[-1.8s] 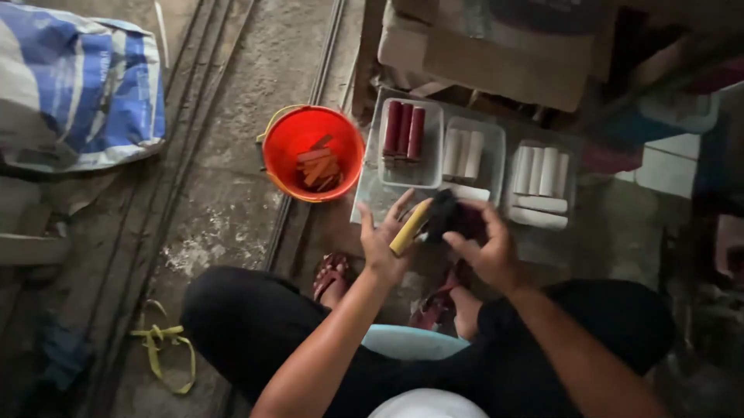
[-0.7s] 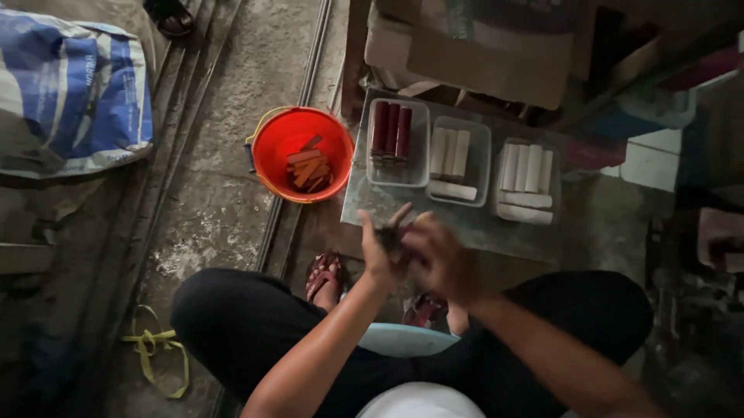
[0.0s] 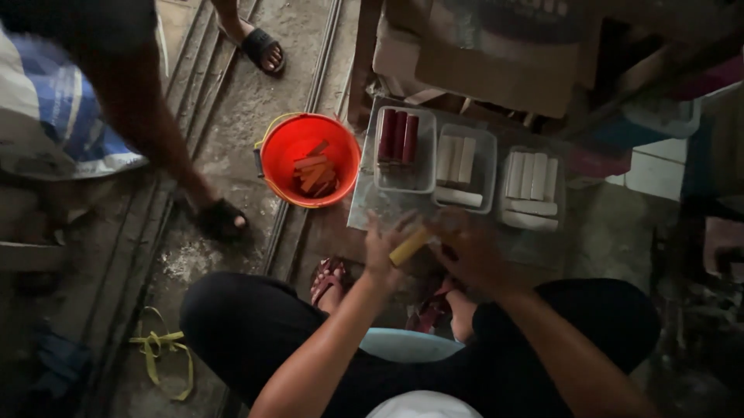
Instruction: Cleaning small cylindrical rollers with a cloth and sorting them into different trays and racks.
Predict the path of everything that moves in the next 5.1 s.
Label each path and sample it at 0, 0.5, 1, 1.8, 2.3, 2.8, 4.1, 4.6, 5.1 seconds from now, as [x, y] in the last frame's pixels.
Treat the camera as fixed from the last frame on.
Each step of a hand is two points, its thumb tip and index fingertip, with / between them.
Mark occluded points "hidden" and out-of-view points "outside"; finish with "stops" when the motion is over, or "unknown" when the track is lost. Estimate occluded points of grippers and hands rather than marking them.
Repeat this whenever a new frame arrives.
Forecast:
dark cleaning cloth: [449, 250] [453, 257] [450, 266] [459, 248] [403, 273] [406, 262] [410, 262] [410, 267] [417, 291]
yellow roller: [409, 246] [422, 248] [417, 258] [461, 210] [447, 179] [400, 177] stops
left hand: [367, 215]/[414, 213] [400, 185]/[389, 127] [407, 167]/[407, 104] [449, 263]/[431, 206] [410, 287]/[418, 249] [403, 273]/[410, 244] [403, 275]/[409, 245] [411, 261]/[405, 244] [330, 198]/[321, 197]
right hand: [426, 244]/[424, 223] [436, 252]/[430, 235] [435, 262]/[428, 245] [439, 221]/[443, 215] [447, 203]/[454, 191] [413, 178]/[415, 172] [424, 178]/[424, 176] [409, 291]/[406, 240] [440, 302]/[404, 288]

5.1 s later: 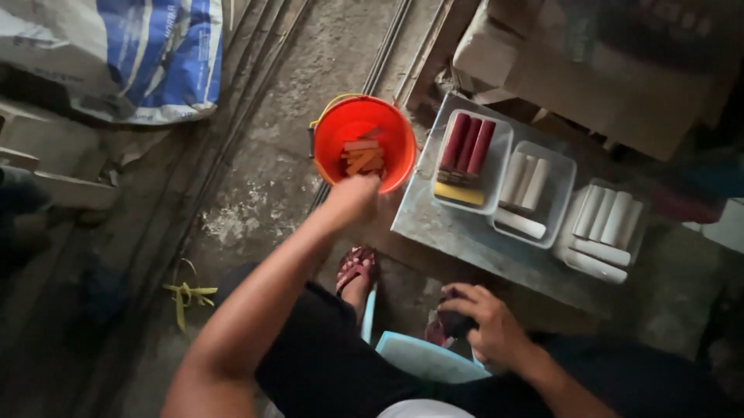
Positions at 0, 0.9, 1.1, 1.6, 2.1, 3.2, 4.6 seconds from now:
dark cleaning cloth: [456, 316] [444, 307] [445, 305] [453, 317] [484, 284] [418, 254] [530, 224]
yellow roller: hidden hidden hidden [365, 127] [388, 205] [433, 214] [449, 244]
left hand: [382, 198]/[372, 195] [361, 163]/[361, 167] [364, 166]/[358, 160] [371, 132]/[370, 109] [393, 223]/[399, 158] [375, 200]/[439, 186] [426, 211]/[463, 207]
right hand: [478, 333]/[442, 310] [438, 325]/[425, 313] [439, 319]/[427, 308] [463, 334]/[441, 302] [479, 290]/[473, 271] [413, 272]/[429, 239] [528, 230]/[562, 212]

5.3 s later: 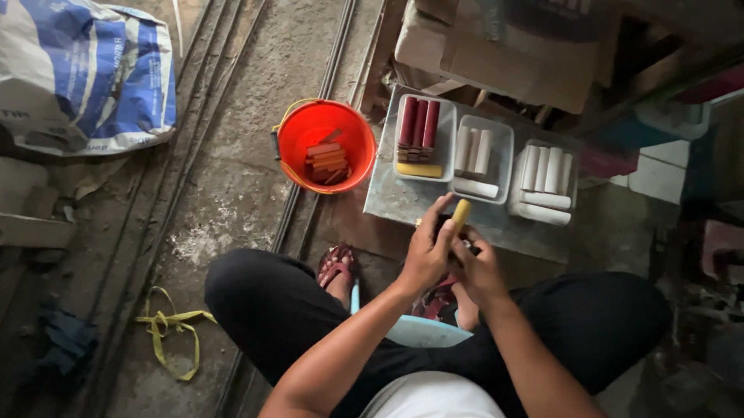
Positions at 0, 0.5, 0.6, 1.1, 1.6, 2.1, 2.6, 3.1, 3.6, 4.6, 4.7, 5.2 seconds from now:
dark cleaning cloth: [453, 242] [453, 239] [447, 234] [463, 263] [450, 246] [453, 250] [454, 248] [452, 245] [450, 250] [442, 293] stops
yellow roller: [458, 219] [474, 226] [464, 232] [479, 228] [454, 213] [435, 165] [422, 171] stops
left hand: [451, 223]/[450, 193] [440, 211]/[455, 210] [442, 210]/[455, 215] [482, 235]/[476, 231] [455, 218]/[449, 225] [451, 215]/[451, 213] [452, 213]/[454, 214] [446, 207]/[448, 209] [440, 216]/[452, 228] [324, 165]/[322, 166] [328, 160]/[332, 165] [335, 180]/[335, 183]
right hand: [446, 234]/[448, 230] [465, 230]/[464, 225] [456, 238]/[456, 235] [489, 237]/[483, 226] [466, 229]/[473, 212] [453, 170]/[456, 164] [440, 177]/[443, 169] [447, 173]/[446, 165] [440, 271]/[438, 226] [457, 313]/[431, 286] [439, 305]/[432, 285] [440, 307]/[432, 282]

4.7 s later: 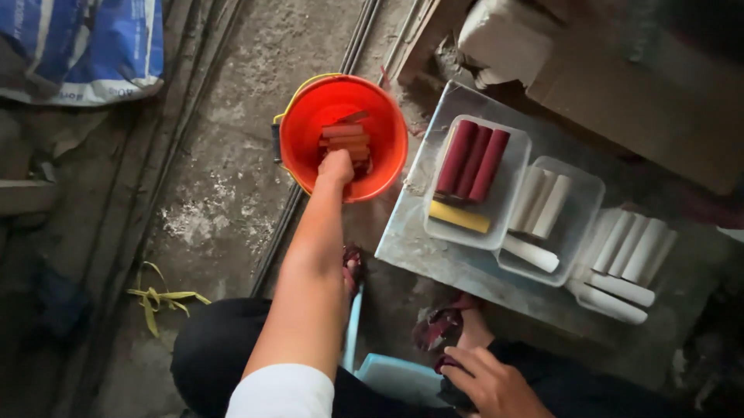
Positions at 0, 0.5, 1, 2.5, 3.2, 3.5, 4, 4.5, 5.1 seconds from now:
dark cleaning cloth: [453, 377] [453, 371] [450, 369] [453, 371] [453, 373] [451, 378] [452, 371] [540, 380] outside
yellow roller: hidden hidden hidden hidden hidden hidden [344, 132] [385, 266] [497, 371]
left hand: [345, 155]/[350, 158] [353, 167]/[353, 169] [335, 149]/[333, 141] [341, 133]/[342, 141] [375, 163]/[358, 159] [372, 146]/[349, 153] [346, 134]/[343, 146] [391, 282]/[401, 228] [493, 388]/[506, 373]
right hand: [447, 410]/[444, 367] [448, 397]/[444, 361] [456, 368]/[441, 359] [449, 378]/[443, 363] [456, 375]/[444, 362] [455, 378]/[441, 359] [478, 390]/[442, 363] [516, 379]/[530, 370] outside

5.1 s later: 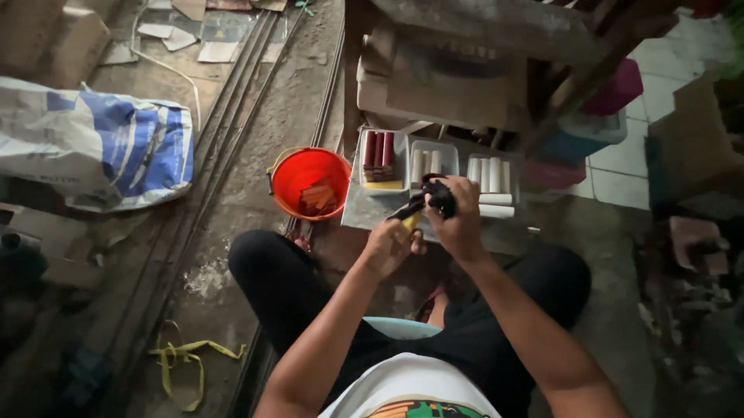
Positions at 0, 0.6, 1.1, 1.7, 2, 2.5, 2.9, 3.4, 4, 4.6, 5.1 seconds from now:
dark cleaning cloth: [437, 199] [395, 228] [387, 200] [376, 196] [384, 177] [371, 197] [388, 177] [378, 194] [392, 169] [420, 171] [401, 194]
yellow roller: [410, 221] [400, 202] [390, 168] [382, 166] [373, 184] [378, 160] [375, 185] [376, 169] [374, 182] [372, 193] [376, 179]
left hand: [412, 231]/[417, 223] [365, 192]/[412, 186] [353, 160]/[402, 162] [349, 159]/[392, 161] [346, 155]/[383, 167] [346, 150]/[394, 148] [354, 149]/[389, 167] [362, 163]/[382, 154] [385, 193]/[393, 186] [356, 168]/[363, 162] [358, 173]/[357, 163]
right hand: [429, 196]/[435, 181] [384, 230]/[390, 217] [384, 206]/[381, 185] [371, 205]/[365, 179] [381, 186]/[382, 163] [359, 214]/[363, 190] [381, 185]/[381, 161] [368, 202]/[367, 184] [393, 180]/[393, 152] [416, 174]/[410, 170] [391, 200]/[387, 187]

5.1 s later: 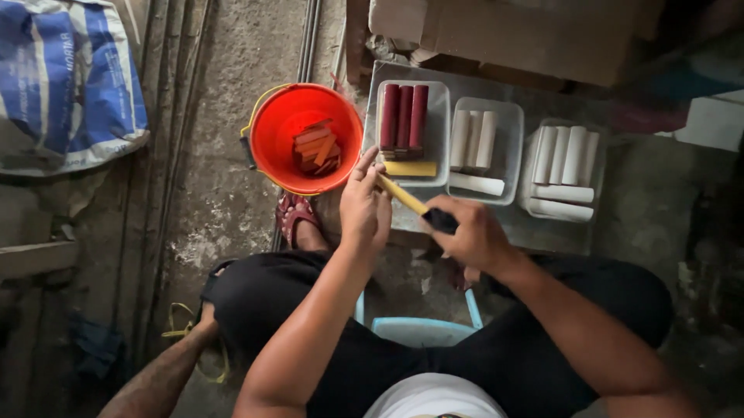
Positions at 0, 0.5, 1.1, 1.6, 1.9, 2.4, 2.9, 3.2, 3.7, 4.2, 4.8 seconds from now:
dark cleaning cloth: [441, 221] [458, 191] [445, 179] [434, 174] [431, 174] [427, 174] [464, 154] [469, 188] [453, 260] [455, 242] [486, 188]
yellow roller: [403, 195] [415, 176] [408, 169] [405, 166] [405, 167] [402, 167] [409, 169] stops
yellow roller: hidden hidden hidden hidden hidden hidden hidden hidden hidden [310, 130] [445, 193]
left hand: [375, 169]/[372, 149] [387, 162]/[377, 142] [322, 153]/[317, 132] [302, 149]/[299, 128] [303, 150]/[299, 129] [302, 151]/[295, 130] [288, 152]/[281, 133] [273, 148]/[263, 140] [336, 134]/[320, 155] [313, 128]/[316, 143] [433, 202]/[431, 198]
right hand: [425, 228]/[420, 210] [438, 190]/[436, 169] [452, 184]/[438, 167] [446, 181]/[436, 167] [446, 182]/[436, 168] [437, 162]/[432, 169] [468, 164]/[456, 143] [452, 202]/[454, 181] [440, 270]/[437, 264] [437, 254]/[430, 239] [462, 182]/[458, 172]

